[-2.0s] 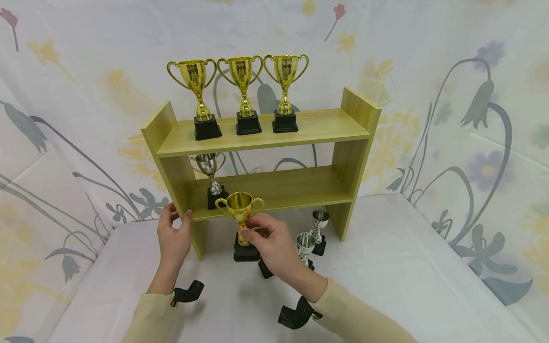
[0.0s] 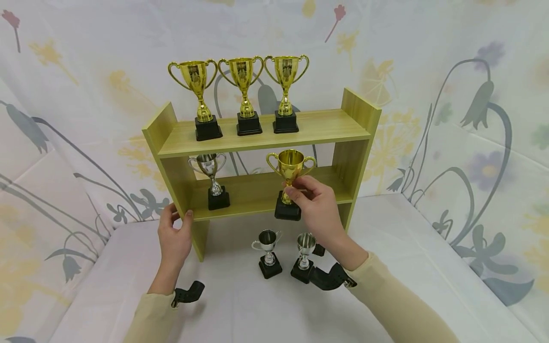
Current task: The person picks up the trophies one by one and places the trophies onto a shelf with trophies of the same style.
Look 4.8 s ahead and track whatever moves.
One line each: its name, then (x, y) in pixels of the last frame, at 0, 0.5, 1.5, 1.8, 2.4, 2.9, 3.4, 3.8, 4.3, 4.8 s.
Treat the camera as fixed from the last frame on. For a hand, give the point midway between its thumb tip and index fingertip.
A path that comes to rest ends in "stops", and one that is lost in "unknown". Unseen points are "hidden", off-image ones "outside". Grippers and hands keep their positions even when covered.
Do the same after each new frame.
gold trophy with black base: (289, 183) (302, 169) (339, 133) (351, 120) (360, 108) (354, 103) (349, 99) (347, 98) stops
right hand: (287, 187) (300, 171) (334, 138) (344, 123) (353, 112) (350, 103) (345, 98) (342, 98) stops

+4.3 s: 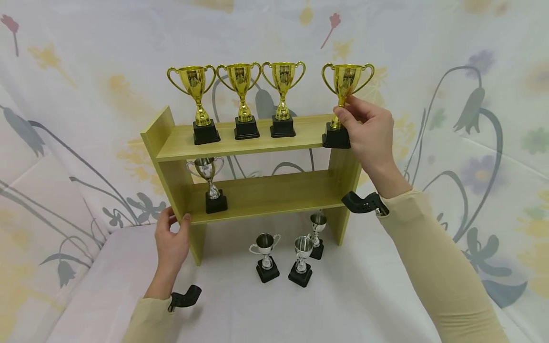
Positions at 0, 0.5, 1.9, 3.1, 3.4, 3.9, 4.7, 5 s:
gold trophy with black base: (343, 103) (341, 102) (338, 100) (330, 96) stops
right hand: (338, 103) (336, 102) (335, 102) (329, 96) (327, 95) (326, 94) (327, 97) (333, 98)

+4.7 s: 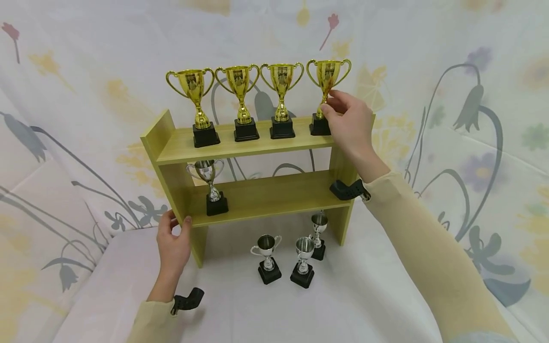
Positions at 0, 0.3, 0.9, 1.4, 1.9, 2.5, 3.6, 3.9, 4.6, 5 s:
right hand: (326, 97) (332, 98) (339, 108) (343, 125) (349, 141) (337, 184) (323, 235) (322, 240) (316, 248) (315, 249)

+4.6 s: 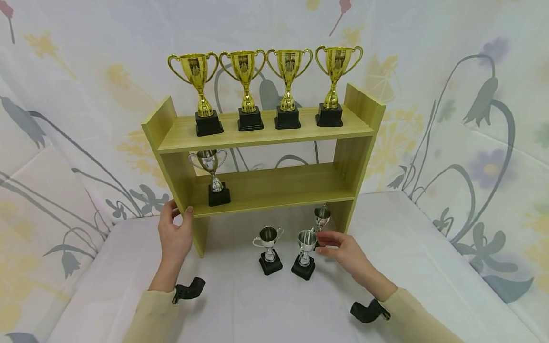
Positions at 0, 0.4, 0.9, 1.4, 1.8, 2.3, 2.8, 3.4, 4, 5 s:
right hand: (318, 241) (317, 243) (310, 251) (307, 254) (304, 254) (304, 257) (303, 258) (303, 258) (306, 257) (311, 254)

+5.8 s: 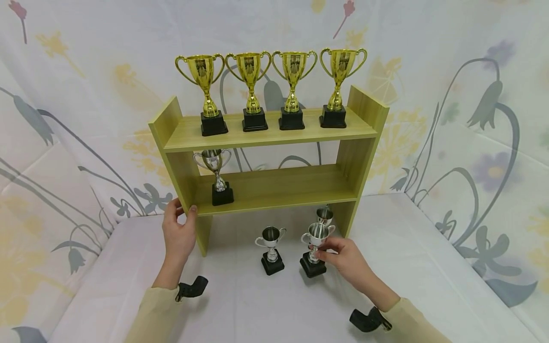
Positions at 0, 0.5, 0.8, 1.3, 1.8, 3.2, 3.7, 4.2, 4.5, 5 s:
silver trophy with black base: (316, 249) (317, 246) (317, 245) (317, 242) (316, 241) (303, 234) (298, 230) (293, 221) (293, 218) (288, 209)
right hand: (316, 251) (317, 247) (317, 246) (318, 244) (317, 243) (303, 236) (298, 232) (293, 223) (293, 220) (289, 212)

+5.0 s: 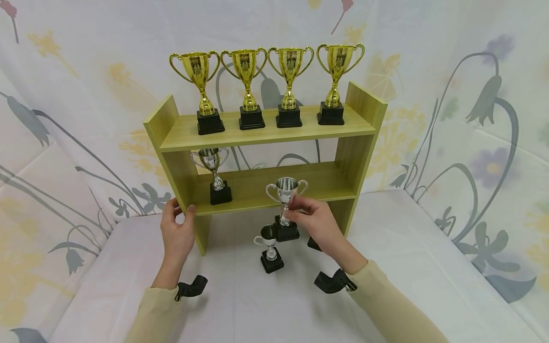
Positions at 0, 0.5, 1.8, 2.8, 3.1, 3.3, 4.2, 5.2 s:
silver trophy with black base: (287, 208) (283, 200) (273, 185) (266, 178) (263, 176) (262, 176) (256, 172) (251, 172)
right hand: (287, 211) (284, 203) (274, 188) (267, 182) (265, 180) (264, 179) (258, 175) (253, 173)

